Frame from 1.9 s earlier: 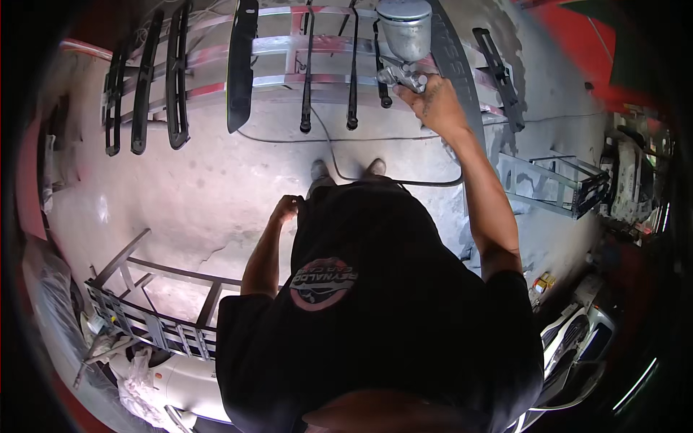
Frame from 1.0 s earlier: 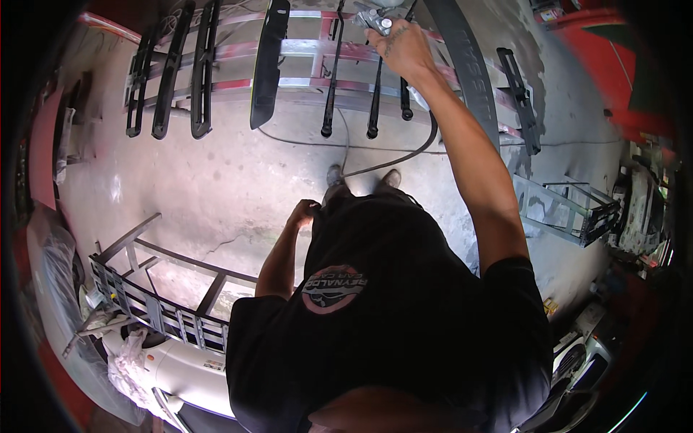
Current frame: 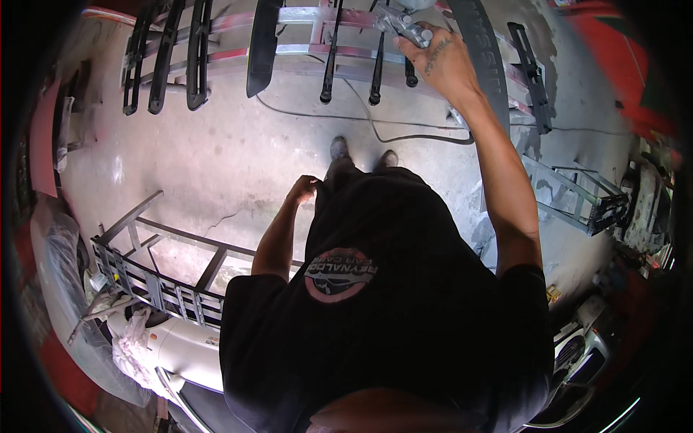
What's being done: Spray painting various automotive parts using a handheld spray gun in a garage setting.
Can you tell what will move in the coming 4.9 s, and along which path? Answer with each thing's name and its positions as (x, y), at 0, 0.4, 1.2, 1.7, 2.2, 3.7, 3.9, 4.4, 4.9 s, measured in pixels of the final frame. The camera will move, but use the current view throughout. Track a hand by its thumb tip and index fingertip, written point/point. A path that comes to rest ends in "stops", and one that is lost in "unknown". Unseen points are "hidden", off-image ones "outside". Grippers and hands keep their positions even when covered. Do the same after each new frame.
silver spray gun with paint cup: (409, 22) (396, 67) (444, 114) (461, 128) (443, 143) (472, 109) (475, 129) (503, 123) (495, 105)
black air hose: (422, 136) (439, 173) (460, 193) (456, 198) (419, 208) (461, 207) (474, 211) (489, 198) (479, 199)
left hand: (317, 185)/(322, 186) (332, 197)/(331, 197) (347, 205)/(344, 204) (324, 134)/(326, 127) (316, 111)/(326, 109) (343, 210)/(344, 215) (344, 212)/(346, 214) (356, 214)/(356, 222) (360, 215)/(359, 222)
right hand: (397, 41)/(417, 30) (395, 109)/(406, 85) (441, 152)/(444, 138) (456, 164)/(458, 148) (427, 176)/(437, 164) (461, 135)/(467, 119) (471, 160)/(474, 144) (497, 144)/(496, 132) (485, 127)/(488, 112)

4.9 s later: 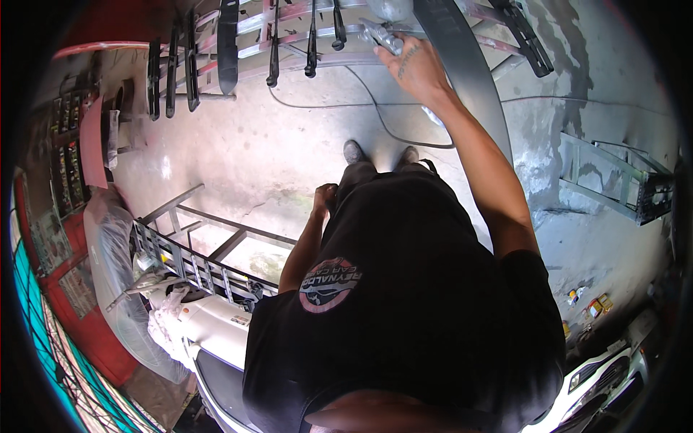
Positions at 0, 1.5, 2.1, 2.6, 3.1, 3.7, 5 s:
silver spray gun with paint cup: (386, 26) (411, 12) (418, 30) outside outside outside outside
black air hose: (412, 142) (433, 139) (432, 119) (431, 104) (421, 117) (404, 115) (306, 113)
left hand: (336, 189)/(337, 195) (327, 205)/(325, 210) (333, 185)/(330, 195) (330, 190)/(327, 199) (326, 191)/(326, 199) (322, 186)/(324, 188) (302, 133)/(312, 121)
right hand: (374, 51)/(392, 39) (398, 25)/(417, 44) (407, 46)/(423, 50) outside/(397, 3) outside outside outside

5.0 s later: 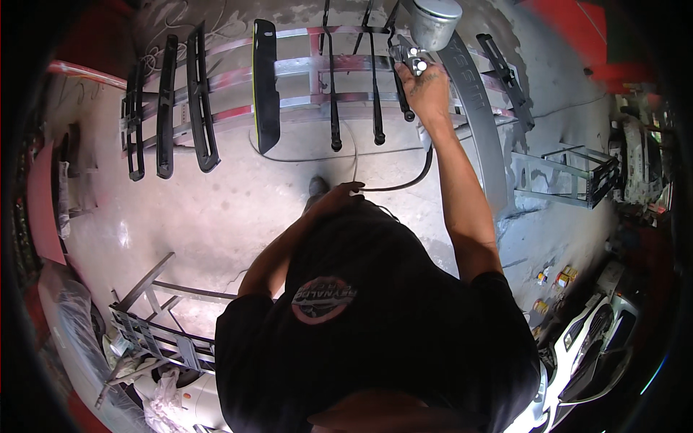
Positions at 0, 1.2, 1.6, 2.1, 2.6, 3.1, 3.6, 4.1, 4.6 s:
silver spray gun with paint cup: (423, 43) (373, 48) (373, 31) (395, 55) (403, 96) (392, 75) (401, 100) (414, 155) (377, 111)
black air hose: (398, 187) (326, 199) (326, 177) (330, 197) (326, 225) (330, 207) (323, 220) (318, 248) (316, 225)
left hand: (362, 201)/(363, 186) (318, 223)/(331, 213) (317, 218)/(329, 206) (312, 229)/(328, 218) (310, 242)/(322, 234) (313, 233)/(326, 226) (307, 242)/(322, 235) (303, 257)/(319, 252) (306, 246)/(321, 236)
right hand: (401, 65)/(411, 65) (339, 68)/(356, 70) (345, 47)/(363, 54) (363, 71)/(379, 80) (365, 109)/(382, 117) (362, 87)/(375, 96) (364, 112)/(381, 120) (374, 157)/(384, 168) (344, 122)/(354, 131)

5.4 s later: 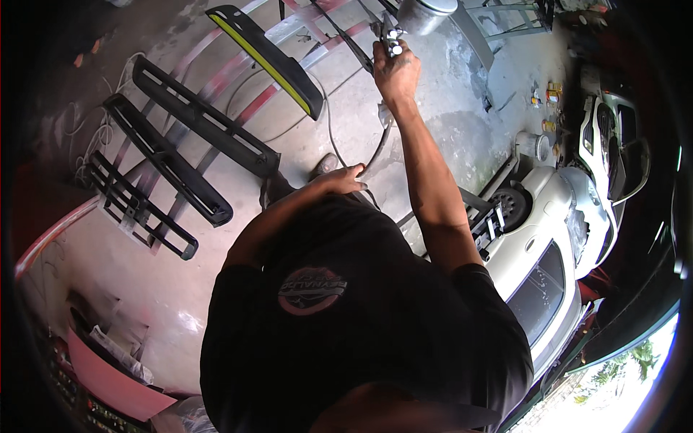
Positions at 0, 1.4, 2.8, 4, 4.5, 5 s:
silver spray gun with paint cup: (405, 28) (420, 26) outside (368, 6) (391, 39) (411, 86)
black air hose: (376, 155) (363, 161) (343, 124) (365, 161) (369, 184) (368, 217)
left hand: (365, 187)/(364, 170) (351, 191)/(355, 173) (353, 171)/(354, 149) (357, 190)/(362, 171) (361, 210)/(369, 189) (357, 222)/(370, 203)
right hand: (378, 47)/(388, 51) (387, 37)/(392, 49) outside (340, 29)/(354, 39) (358, 59)/(368, 72) (376, 105)/(390, 116)

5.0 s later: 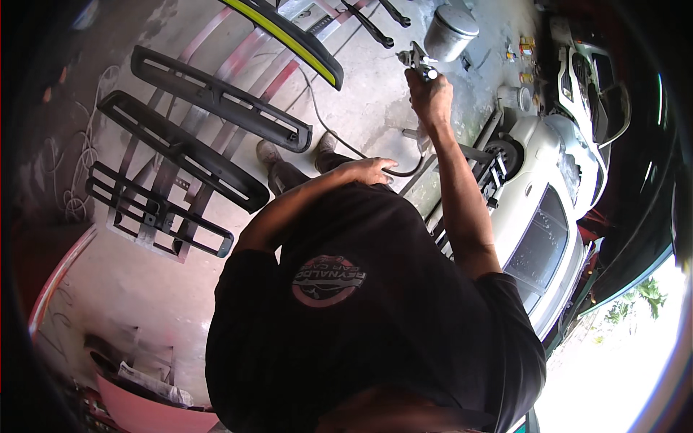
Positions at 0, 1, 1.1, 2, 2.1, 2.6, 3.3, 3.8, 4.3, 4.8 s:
silver spray gun with paint cup: (435, 52) (436, 68) (454, 73) (471, 63) (468, 60) (476, 57) (443, 17) (453, 8) (468, 0) outside
black air hose: (405, 174) (402, 179) (405, 177) (421, 152) (420, 150) (420, 145) (401, 126) (434, 116) (471, 79) (468, 21)
left hand: (389, 183)/(396, 163) (379, 178)/(387, 159) (377, 178)/(383, 161) (369, 172)/(369, 158) (367, 171)/(367, 158) (365, 168)/(364, 155) (363, 163)/(362, 150) (373, 139)/(370, 127) (358, 123)/(348, 116) (346, 139)/(341, 135)
right hand: (407, 70)/(417, 79) (411, 91)/(418, 92) (428, 88)/(434, 94) (451, 72)/(455, 76) (448, 71)/(453, 74) (454, 65)/(456, 67) (427, 26)/(433, 29) (442, 23)/(447, 26) (468, 12)/(468, 11) outside

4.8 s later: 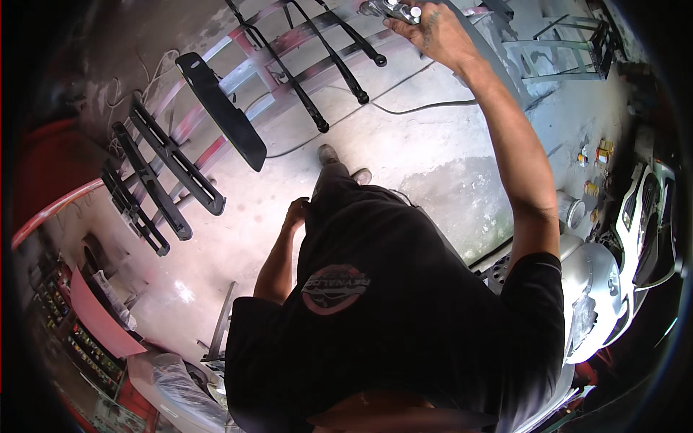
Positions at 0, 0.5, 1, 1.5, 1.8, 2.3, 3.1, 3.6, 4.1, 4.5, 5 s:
silver spray gun with paint cup: (394, 10) outside outside outside (363, 39) (369, 37) (361, 68) (359, 56) (401, 17) (418, 45) (421, 6)
black air hose: (424, 106) (453, 81) (492, 57) (471, 66) (479, 71) (458, 96) (460, 95) (460, 93) (478, 82) (483, 91) (481, 84)
left hand: (307, 205)/(308, 198) (317, 195)/(311, 190) (398, 172)/(389, 163) (457, 96)/(440, 79) (482, 92)/(475, 80) (435, 139)/(430, 138) (436, 134)/(440, 133) (437, 134)/(438, 134) (452, 127)/(450, 127) (443, 130)/(446, 129) (454, 130)/(452, 128)
right hand: (399, 27)/(410, 14) (399, 2)/outside outside outside (383, 56)/(388, 50) (387, 54)/(377, 45) (393, 84)/(381, 68) (387, 71)/(371, 62) (424, 37)/(410, 29) (447, 64)/(428, 53) (434, 19)/(423, 12)

